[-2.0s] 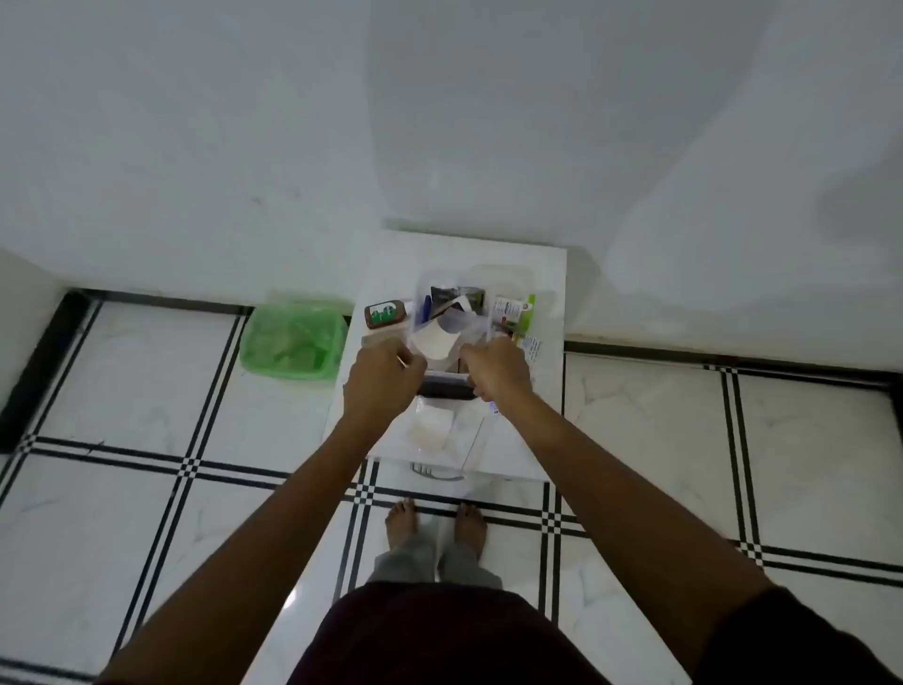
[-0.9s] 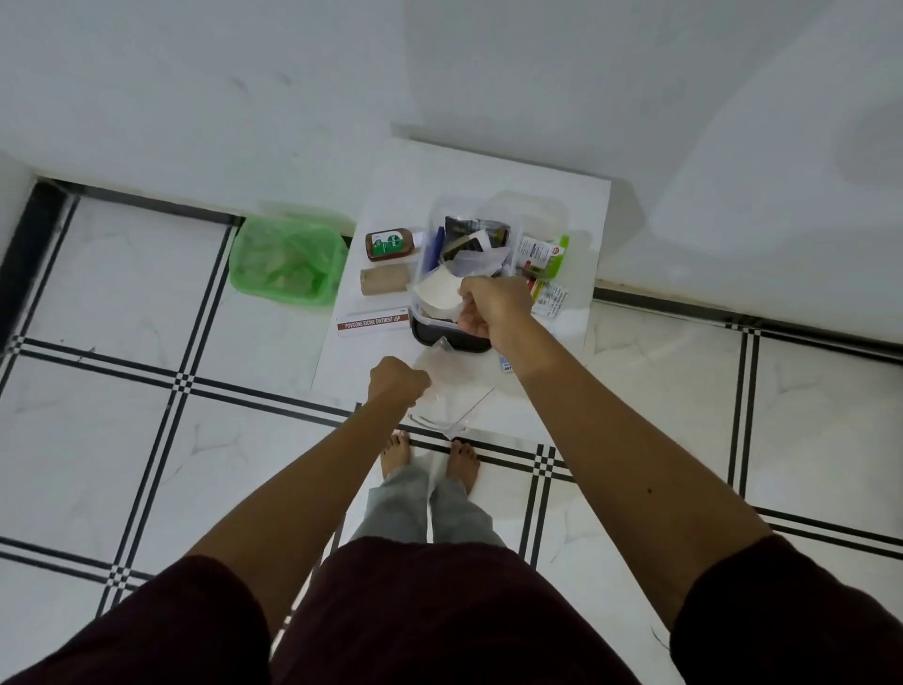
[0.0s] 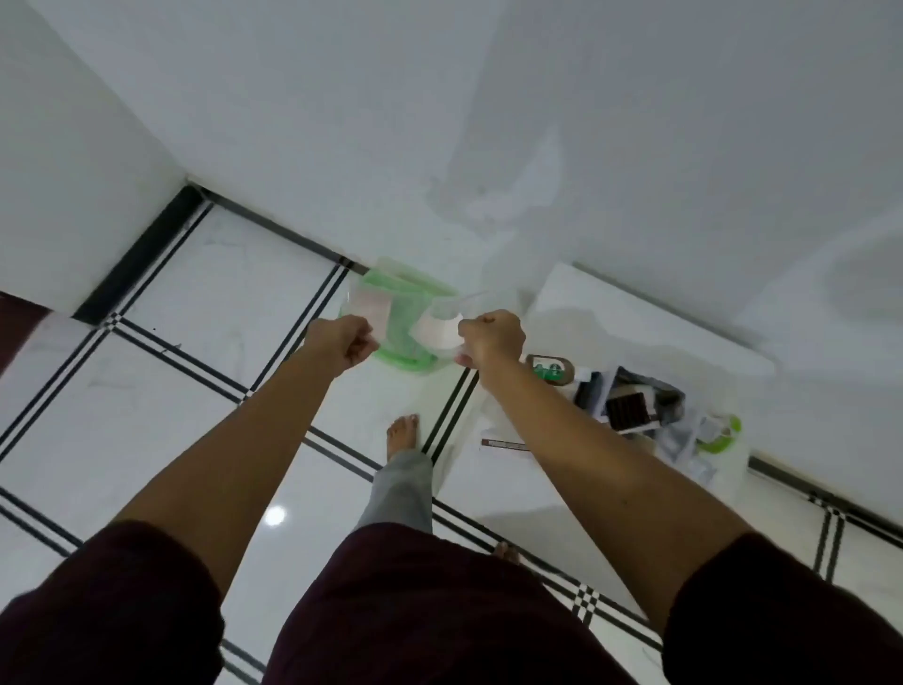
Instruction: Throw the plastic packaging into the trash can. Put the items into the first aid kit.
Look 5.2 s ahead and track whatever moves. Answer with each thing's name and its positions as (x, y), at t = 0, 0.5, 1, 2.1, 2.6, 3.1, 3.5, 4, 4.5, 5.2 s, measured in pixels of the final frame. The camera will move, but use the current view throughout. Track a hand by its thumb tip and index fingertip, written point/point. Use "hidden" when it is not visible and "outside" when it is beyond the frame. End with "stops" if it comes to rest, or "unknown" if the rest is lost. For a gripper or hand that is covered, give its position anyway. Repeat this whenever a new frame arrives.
clear plastic wrapper with white pad: (443, 328) (408, 339) (399, 341) stops
clear plastic wrapper with pinkish pad: (374, 314) (358, 279) (374, 306) hidden hidden hidden hidden hidden hidden hidden
brown antiseptic bottle with green label: (552, 370) (552, 370) (552, 370) (552, 370) (562, 372) (572, 373) (557, 374) (574, 354) (598, 383) (632, 425)
green and white packet: (717, 432) (717, 432) (717, 432) (717, 432) (717, 432) (701, 421) (707, 416) (713, 410) (671, 379) (634, 380)
left hand: (370, 335)/(366, 338) (353, 297)/(349, 293) (366, 312)/(359, 306) (572, 441)/(576, 410) (618, 404)/(626, 379) (570, 380)/(573, 374) (554, 379)/(557, 375) (576, 369)/(578, 358) (645, 456)/(652, 441) (623, 428)/(619, 423)
right hand: (467, 332)/(469, 329) (407, 309)/(408, 303) (406, 324)/(410, 323) (639, 460)/(636, 446) (685, 450)/(683, 429) (709, 445)/(715, 414) (687, 440)/(692, 404) (718, 436)/(734, 399) (673, 407)/(687, 357) (654, 399)/(657, 384)

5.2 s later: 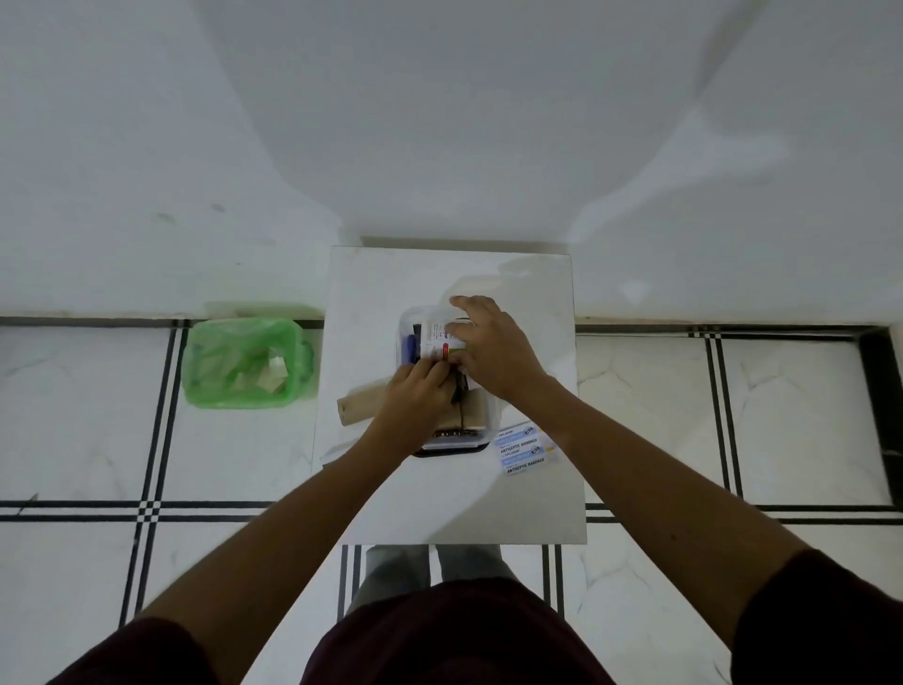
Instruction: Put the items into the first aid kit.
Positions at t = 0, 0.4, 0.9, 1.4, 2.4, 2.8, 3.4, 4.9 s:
brown antiseptic bottle with green label: (454, 384) (456, 396) (451, 441) stops
green and white packet: (440, 339) (448, 344) (458, 354) stops
slim white and red ointment box: (330, 463) (340, 464) (354, 465) (370, 465) (412, 414) (419, 442) (406, 437) (406, 437)
blue and white adhesive bandage strips: (523, 448) (523, 448) (523, 448) (517, 465) (429, 443) (444, 442) (460, 442) (460, 442)
tan bandage roll: (361, 405) (361, 405) (361, 405) (361, 405) (361, 405) (363, 406) (367, 408) (465, 405)
pill strip with red and yellow label: (528, 388) (528, 388) (528, 388) (528, 388) (528, 388) (528, 388) (519, 385) (500, 373)
left hand: (444, 392)/(444, 387) (435, 394)/(438, 389) (382, 439)/(374, 424) (357, 475)/(351, 446) (431, 382)/(397, 355) (415, 395)/(407, 371) (361, 414)/(359, 382) (453, 428)/(454, 382)
right hand: (459, 351)/(458, 335) (469, 359)/(468, 346) (522, 426)/(519, 398) (526, 448)/(522, 437) (433, 422)/(436, 416) (465, 420)/(461, 416) (529, 386)/(527, 369) (497, 370)/(499, 361)

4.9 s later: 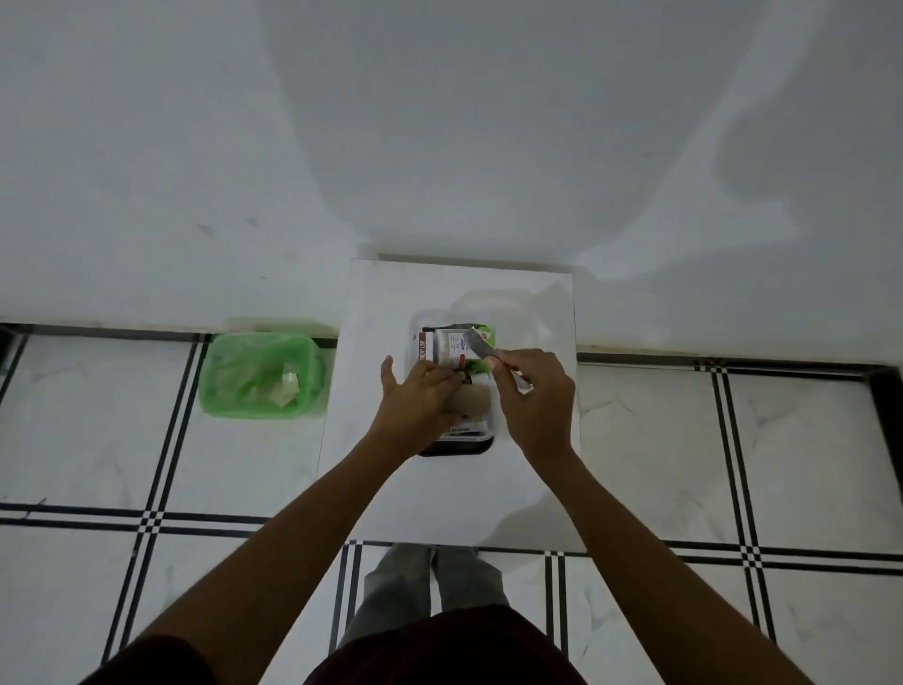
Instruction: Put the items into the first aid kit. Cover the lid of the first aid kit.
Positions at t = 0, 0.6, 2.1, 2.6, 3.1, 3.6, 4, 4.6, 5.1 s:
pill strip with red and yellow label: (499, 362) (429, 384) (422, 389) (422, 389) hidden hidden hidden hidden hidden
black first aid kit lid: (457, 448) (457, 448) (492, 365) (466, 359) (436, 369) (432, 356) stops
clear plastic first aid box: (454, 377) (454, 377) (447, 366) (438, 373) (443, 382) (440, 372) stops
left hand: (455, 422)/(457, 378) (404, 404)/(398, 379) (396, 389)/(408, 381) (396, 376)/(402, 377) (406, 375)/(391, 349) (396, 364)/(387, 344) (394, 371)/(395, 380) (394, 374)/(394, 378) (394, 371)/(395, 388)
right hand: (497, 360)/(499, 352) (434, 386)/(445, 382) (501, 386)/(518, 370) (434, 381)/(456, 386) (476, 365)/(491, 356) (483, 352)/(479, 358) (475, 349)/(478, 359) (471, 357)/(477, 368) (472, 354)/(477, 370)

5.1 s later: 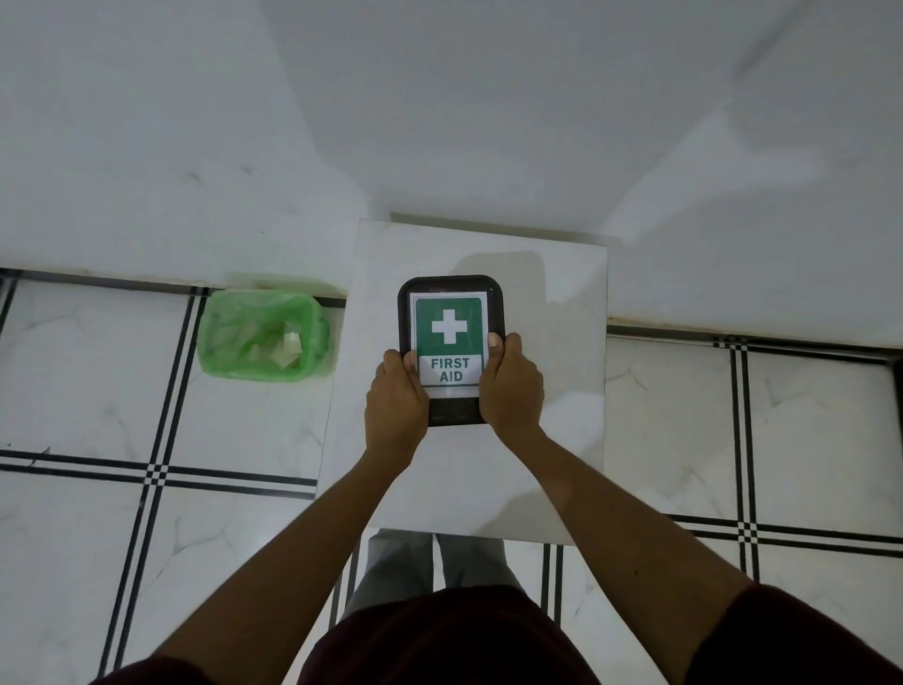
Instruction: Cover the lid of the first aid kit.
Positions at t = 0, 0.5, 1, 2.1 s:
left hand: (409, 356)/(409, 374) (397, 300)/(403, 332) (400, 302)/(409, 328) (421, 319)/(399, 275)
right hand: (495, 339)/(499, 355) (508, 312)/(501, 336) (504, 315)/(502, 333) (479, 311)/(501, 272)

